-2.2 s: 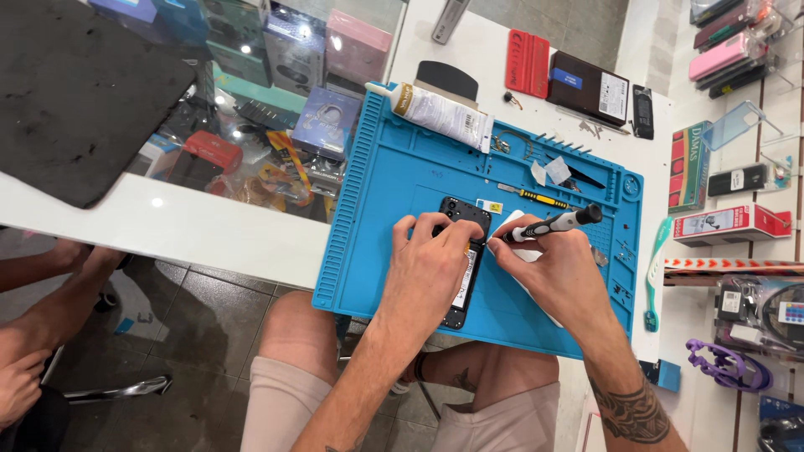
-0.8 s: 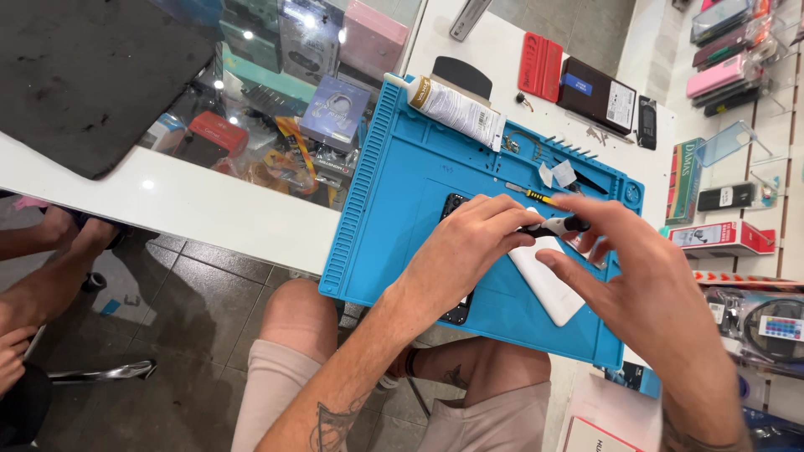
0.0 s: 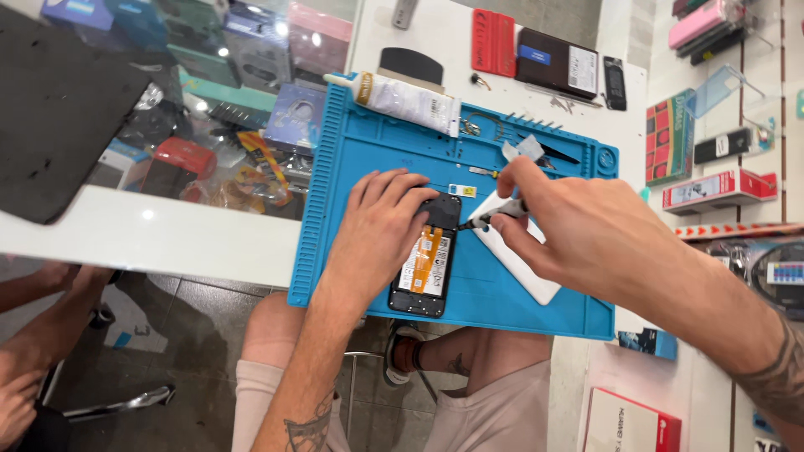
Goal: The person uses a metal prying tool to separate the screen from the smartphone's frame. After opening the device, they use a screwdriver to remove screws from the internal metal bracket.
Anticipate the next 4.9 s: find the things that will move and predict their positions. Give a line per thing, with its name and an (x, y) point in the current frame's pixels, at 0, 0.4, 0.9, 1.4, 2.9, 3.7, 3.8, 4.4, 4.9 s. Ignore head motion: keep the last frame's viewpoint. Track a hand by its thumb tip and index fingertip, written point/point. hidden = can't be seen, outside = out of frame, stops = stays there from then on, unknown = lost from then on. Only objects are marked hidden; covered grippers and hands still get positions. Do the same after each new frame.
black and silver precision screwdriver: (500, 213) (504, 209) (497, 212) (496, 214) (498, 215) hidden hidden hidden (514, 244)
left hand: (424, 216)/(434, 196) (428, 217)/(438, 198) (428, 215)/(437, 198) (427, 216)/(437, 198) (415, 212)/(434, 197) (419, 212)/(436, 197) (419, 211)/(435, 196) (452, 221)/(454, 206) (458, 239)/(459, 240)
right hand: (496, 220)/(513, 192) (489, 211)/(517, 191) (487, 218)/(516, 194) (485, 210)/(536, 214) (486, 221)/(523, 205) (634, 158)/(633, 155) (618, 167)/(621, 162) (564, 195)/(564, 194) (471, 238)/(476, 244)

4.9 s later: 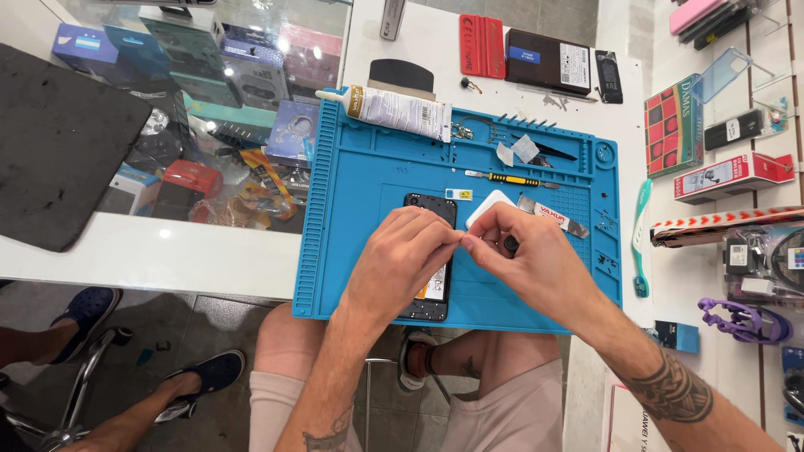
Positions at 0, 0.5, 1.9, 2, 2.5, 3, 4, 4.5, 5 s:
black and silver precision screwdriver: (509, 244) (549, 295) (536, 269) (539, 266) (539, 240) (491, 216) (465, 213) (455, 220) (462, 216)
left hand: (454, 241)/(455, 243) (446, 233)/(447, 232) (447, 243)/(453, 234) (448, 244)/(455, 233) (422, 224)/(434, 188) (395, 216)/(421, 196) (440, 228)/(448, 208) (396, 215)/(420, 191) (387, 210)/(409, 193)
right hand: (466, 240)/(472, 245) (515, 263)/(493, 254) (475, 246)/(485, 247) (475, 244)/(484, 248) (471, 227)/(479, 234) (436, 221)/(449, 227) (463, 231)/(471, 207) (444, 212)/(486, 209) (452, 226)/(476, 195)

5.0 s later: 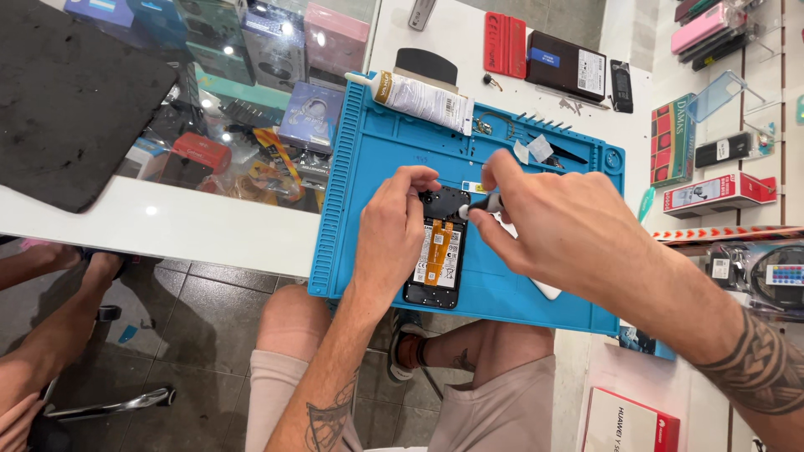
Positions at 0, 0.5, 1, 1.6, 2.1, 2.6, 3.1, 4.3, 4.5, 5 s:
black and silver precision screwdriver: (486, 205) (485, 204) (477, 212) (679, 141) (633, 157) (626, 185) (505, 247) (554, 274) (555, 271) (565, 254)
left hand: (411, 195)/(434, 179) (414, 193)/(438, 183) (414, 192)/(437, 182) (416, 192)/(436, 182) (420, 192)/(438, 182) (462, 203)/(464, 205) (472, 218)/(477, 213) (473, 231)/(473, 224) (472, 230)/(475, 223) (476, 233)/(466, 191)
right hand: (477, 214)/(500, 186) (475, 200)/(516, 192) (470, 201)/(519, 212) (670, 104)/(696, 122) (617, 164)/(622, 160) (595, 185)/(597, 183) (478, 225)/(477, 220) (496, 252)/(508, 249) (495, 250)/(507, 248) (502, 231)/(510, 237)

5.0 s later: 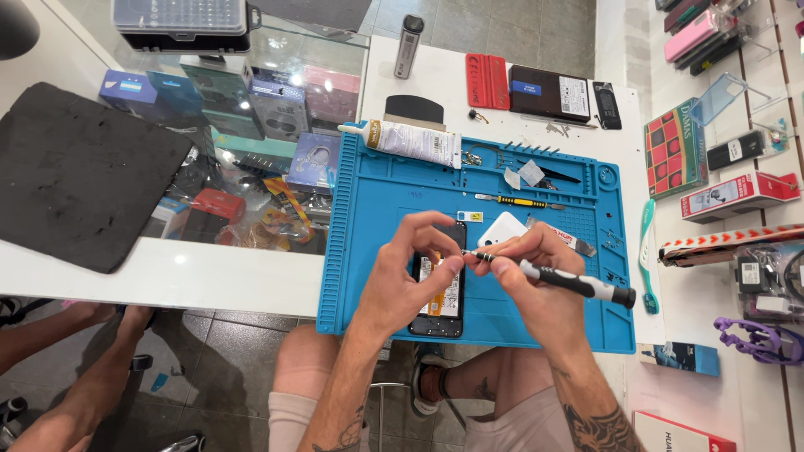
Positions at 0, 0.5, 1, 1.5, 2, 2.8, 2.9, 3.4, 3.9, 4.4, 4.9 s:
black and silver precision screwdriver: (553, 277) (474, 230) (464, 229) (460, 229) (454, 232) (444, 238) stops
left hand: (465, 263)/(452, 224) (383, 220)/(387, 213) (423, 227)/(427, 219) (451, 248)/(440, 226) (434, 236)/(438, 228) (364, 215)/(395, 211) (368, 214)/(398, 212) (371, 215)/(400, 223) (400, 230)/(423, 211) (402, 233)/(424, 217) (399, 238)/(423, 221)
right hand: (490, 259)/(499, 264) (429, 240)/(440, 246) (423, 234)/(437, 243) (432, 247)/(447, 245) (444, 242)/(452, 228) (439, 245)/(472, 225) (433, 232)/(479, 235) (422, 245)/(439, 215) (431, 238)/(471, 226) (428, 235)/(474, 229) (432, 247)/(443, 222)

